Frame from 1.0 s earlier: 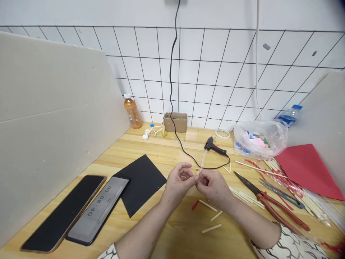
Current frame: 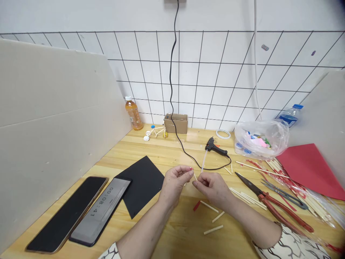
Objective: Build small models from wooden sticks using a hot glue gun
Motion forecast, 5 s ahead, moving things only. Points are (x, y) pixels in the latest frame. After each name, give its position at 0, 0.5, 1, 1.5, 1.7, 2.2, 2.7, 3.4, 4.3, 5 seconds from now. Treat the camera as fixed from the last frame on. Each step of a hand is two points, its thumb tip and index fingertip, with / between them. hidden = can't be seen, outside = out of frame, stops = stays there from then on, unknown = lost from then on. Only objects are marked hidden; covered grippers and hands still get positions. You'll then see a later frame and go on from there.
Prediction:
wooden stick with red tip: (195, 177) (198, 172) (192, 173) (182, 168) (186, 172) (186, 170) (186, 169) (186, 170) hidden (183, 177)
small red paper strip: (197, 206) (197, 206) (197, 206) (197, 206) (195, 205) (191, 211) (220, 183) (198, 177) (197, 175) (192, 203)
left hand: (195, 172)/(192, 170) (193, 169)/(191, 170) (199, 176)/(194, 179) (185, 164)/(181, 169) (191, 169)/(185, 173) (190, 167)/(184, 171) (189, 167)/(185, 170) (186, 167)/(185, 168) (187, 166)/(179, 156) (182, 159)/(185, 167)
right hand: (194, 181)/(203, 190) (196, 178)/(205, 185) (192, 183)/(204, 190) (199, 198)/(197, 201) (199, 205)/(195, 211) (197, 208)/(195, 213) (220, 183)/(217, 178) (197, 180)/(199, 176) (197, 177)/(200, 174) (195, 196)/(192, 196)

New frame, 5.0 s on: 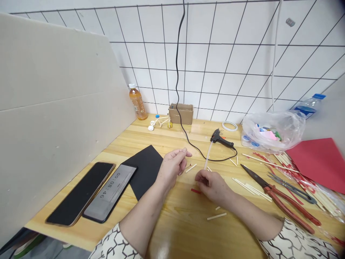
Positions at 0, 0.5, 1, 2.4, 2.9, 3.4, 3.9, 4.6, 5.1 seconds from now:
wooden stick with red tip: (188, 166) hidden hidden (191, 159) (188, 163) (189, 160) stops
left hand: (188, 149)/(191, 156) (191, 151)/(192, 158) (189, 150)/(190, 158) (190, 151)/(187, 156) (192, 155)/(185, 168) (195, 177)/(191, 178) (200, 193)/(189, 190) (196, 196)/(195, 195) (195, 189)/(195, 192)
right hand: (200, 185)/(196, 184) (188, 173)/(183, 168) (181, 168)/(182, 171) (191, 160)/(187, 160) (191, 160)/(187, 160) (221, 148)/(220, 150) (208, 148)/(215, 153) (208, 147)/(214, 149) (211, 145)/(216, 146)

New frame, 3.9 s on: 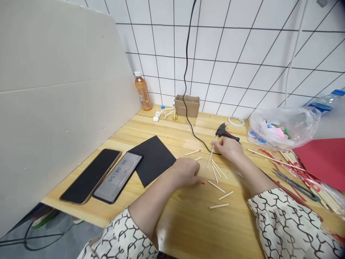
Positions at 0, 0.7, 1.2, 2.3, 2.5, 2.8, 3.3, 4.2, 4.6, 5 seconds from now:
black hot glue gun: (224, 132) (224, 132) (224, 131) (227, 132) (227, 132) (227, 132) (227, 132) (224, 132) (233, 124) (241, 133)
small red paper strip: (201, 182) (201, 183) (203, 181) (202, 152) (200, 149) (197, 146) (192, 142) (193, 142) (192, 141) (190, 139)
left hand: (204, 184)/(193, 181) (200, 186)/(199, 185) (199, 179)/(199, 182) (206, 155)/(202, 155) (205, 150)/(200, 153) (201, 147)/(197, 150) (196, 143)/(193, 146) (196, 142)/(193, 145) (195, 142)/(193, 145) (192, 139)/(191, 141)
right hand: (214, 142)/(220, 147) (213, 141)/(219, 144) (217, 139)/(222, 141) (202, 152)/(203, 153) (211, 143)/(212, 146) (211, 146)/(211, 149) (203, 149)/(202, 152) (232, 137)/(229, 135) (238, 132)/(238, 124) (235, 149)/(230, 139)

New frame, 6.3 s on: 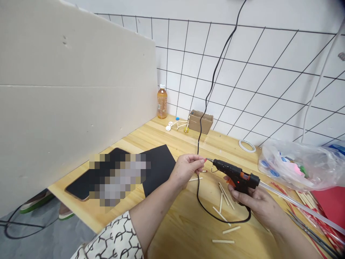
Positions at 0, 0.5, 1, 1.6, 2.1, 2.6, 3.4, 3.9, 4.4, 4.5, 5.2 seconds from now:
black hot glue gun: (237, 176) (236, 178) (235, 179) (234, 179) (241, 170) (238, 159) (239, 162) stops
wooden stick with red tip: (201, 171) (201, 171) (201, 171) (201, 171) (201, 171) (201, 171) (199, 172) (210, 161) stops
left hand: (208, 160)/(206, 162) (207, 160)/(206, 161) (207, 160)/(206, 161) (206, 161)/(205, 162) (205, 160)/(205, 161) (204, 157)/(201, 158) (203, 157)/(200, 157) (203, 156)/(202, 156) (204, 158)/(204, 157) stops
right hand: (231, 191)/(225, 186) (231, 193)/(223, 184) (230, 192)/(223, 185) (229, 191)/(226, 188) (236, 179)/(235, 179) (240, 166)/(240, 161) (204, 171)/(202, 173) (215, 165)/(212, 164) (214, 167)/(209, 166) stops

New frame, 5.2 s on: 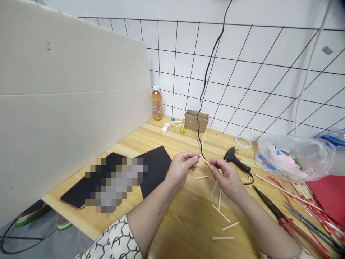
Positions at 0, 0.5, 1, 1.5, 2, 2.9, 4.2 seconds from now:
wooden stick with red tip: (206, 162) (207, 161) (207, 163) (202, 167) (203, 166) (207, 166) (214, 167)
left hand: (201, 157)/(201, 156) (202, 158)/(201, 156) (199, 153)/(201, 158) (201, 158)/(195, 163) (201, 158)/(198, 160) (202, 158)/(201, 158) (207, 162)/(205, 163)
right hand: (210, 165)/(206, 165) (210, 165)/(206, 166) (210, 166)/(206, 168) (206, 170)/(202, 173) (207, 170)/(204, 172) (205, 171)/(204, 172) (206, 170)/(208, 179)

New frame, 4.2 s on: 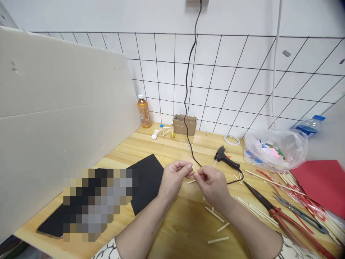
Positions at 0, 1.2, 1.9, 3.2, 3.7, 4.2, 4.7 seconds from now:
wooden stick with red tip: (195, 171) (193, 172) (191, 170) (185, 164) (184, 163) (185, 162) (188, 163)
small red paper strip: hidden (192, 165) (197, 169) (196, 167) (194, 168) (194, 168) (197, 169)
left hand: (194, 166)/(193, 167) (195, 168)/(192, 166) (197, 170)/(197, 171) (196, 167)/(197, 171) (195, 167)/(194, 172) (196, 168)/(195, 174) (200, 172)/(198, 175)
right hand: (195, 173)/(198, 181) (193, 174)/(193, 179) (198, 171)/(198, 172) (197, 168)/(197, 168) (196, 170)/(195, 171) (197, 168)/(197, 168) (197, 168)/(198, 172)

